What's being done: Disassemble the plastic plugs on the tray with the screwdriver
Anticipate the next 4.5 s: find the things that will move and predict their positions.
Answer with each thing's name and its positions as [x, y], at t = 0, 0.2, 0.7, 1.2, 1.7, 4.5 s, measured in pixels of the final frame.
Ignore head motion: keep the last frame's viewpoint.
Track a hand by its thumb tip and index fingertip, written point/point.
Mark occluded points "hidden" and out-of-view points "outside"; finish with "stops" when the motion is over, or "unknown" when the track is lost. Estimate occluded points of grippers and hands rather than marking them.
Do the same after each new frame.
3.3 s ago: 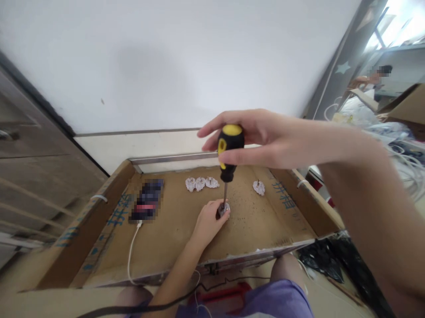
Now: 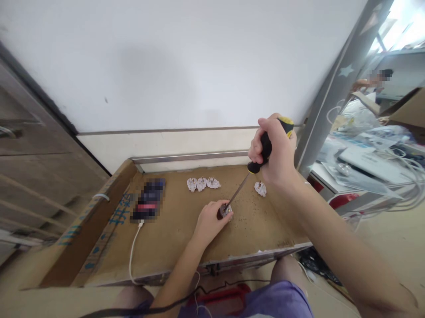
black and yellow screwdriver: [254, 167] [252, 170] [236, 170] [234, 172] [233, 163] [252, 209]
white plastic plug: [226, 210] [227, 211] [226, 211] [226, 210] [223, 181] [223, 181]
left hand: [231, 213]/[229, 204] [230, 212]/[229, 204] [231, 213]/[229, 204] [230, 213]/[229, 204] [208, 203]/[204, 190] unknown
right hand: [259, 117]/[270, 136] [258, 118]/[269, 139] [223, 134]/[222, 125] [228, 149]/[233, 136] [227, 152]/[242, 144] unknown

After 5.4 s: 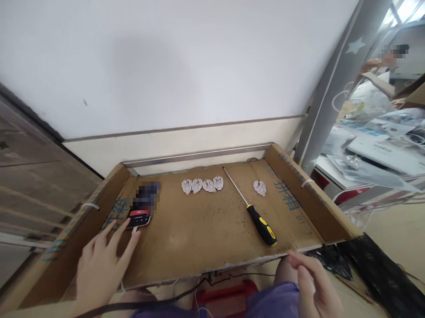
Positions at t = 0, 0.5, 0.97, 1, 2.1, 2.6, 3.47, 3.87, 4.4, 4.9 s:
black and yellow screwdriver: [250, 209] [252, 210] [251, 210] [251, 210] [251, 212] [252, 210] [252, 209] [255, 209] [299, 196] [266, 184]
white plastic plug: [260, 187] [260, 187] [260, 187] [260, 187] [262, 188] [223, 205] [222, 205] [222, 205] [225, 207] [226, 213]
right hand: [299, 268]/[290, 258] [259, 232]/[258, 219] [260, 232]/[257, 221] [260, 232]/[257, 220] [256, 229]/[252, 225] [258, 228]/[256, 220] [258, 227]/[257, 221] [260, 225]/[260, 219] [336, 157]/[341, 172] [279, 137]/[284, 153]

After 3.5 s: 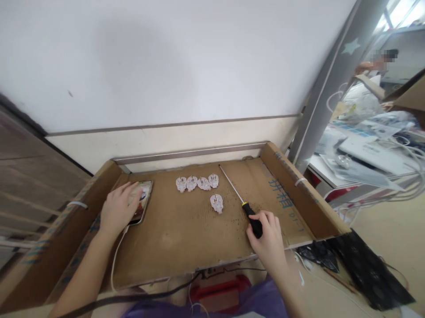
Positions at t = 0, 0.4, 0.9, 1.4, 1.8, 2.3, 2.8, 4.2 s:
black and yellow screwdriver: [246, 208] [249, 208] [289, 200] [255, 186] [238, 184] [232, 179] [235, 170] [225, 171]
white plastic plug: [216, 203] [216, 203] [219, 206] [220, 212] [218, 214] stops
left hand: [140, 193]/[140, 191] [159, 202]/[158, 198] [221, 207]/[219, 201] [228, 220]/[222, 207] [227, 219]/[223, 206] [227, 217]/[225, 207] [131, 204]/[126, 207] [230, 211]/[228, 206]
right hand: [252, 226]/[251, 219] [253, 224]/[254, 218] [329, 157]/[333, 173] [274, 136]/[279, 153] [267, 126]/[250, 152] [220, 127]/[238, 135] [233, 104]/[244, 130] [217, 128]/[219, 144]

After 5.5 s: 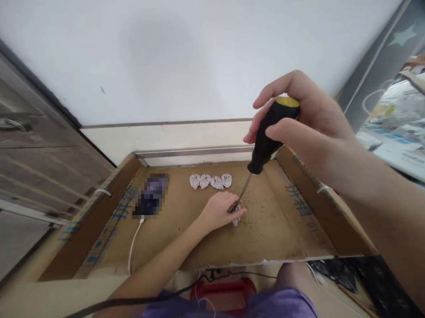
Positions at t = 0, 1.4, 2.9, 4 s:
black and yellow screwdriver: [256, 166] [260, 174] [256, 162] [260, 166]
white plastic plug: [236, 213] [237, 213] [237, 208] [245, 208]
left hand: [245, 212]/[240, 206] [243, 211]/[240, 208] [244, 203]/[247, 202] unknown
right hand: [261, 128]/[257, 108] [262, 98]/[276, 116] [265, 84]/[275, 108] [256, 92]/[270, 122]

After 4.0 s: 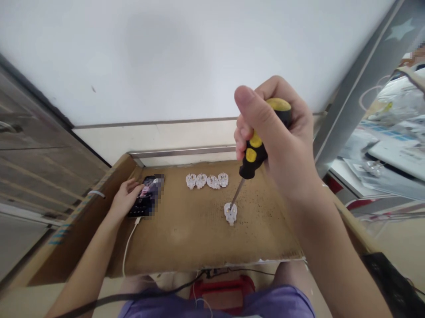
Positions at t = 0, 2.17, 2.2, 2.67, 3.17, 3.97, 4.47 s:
black and yellow screwdriver: [248, 169] [252, 170] [252, 170] [253, 170] [253, 170] [255, 174] [245, 175]
white plastic plug: [230, 213] [230, 213] [230, 213] [230, 213] [230, 213] [241, 215] [247, 211]
right hand: [239, 89]/[258, 121] [247, 87]/[267, 125] [249, 85]/[268, 126] unknown

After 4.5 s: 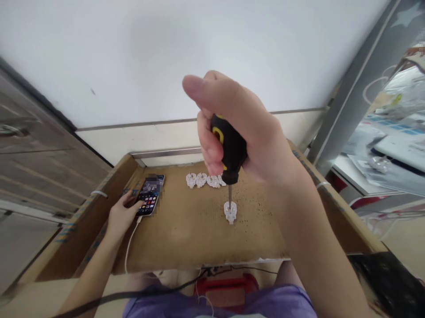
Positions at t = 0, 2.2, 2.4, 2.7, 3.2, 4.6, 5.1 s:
black and yellow screwdriver: [230, 174] [229, 190] [225, 189] [230, 173] [232, 168] [241, 166] [251, 165]
white plastic plug: [230, 211] [230, 211] [230, 211] [222, 218] [225, 211] [220, 215] [221, 216]
right hand: [172, 87]/[214, 123] [197, 119]/[219, 132] [195, 103]/[224, 131] [199, 65]/[237, 104] [223, 72]/[237, 107] [247, 148]/[243, 114] [258, 155]/[246, 112]

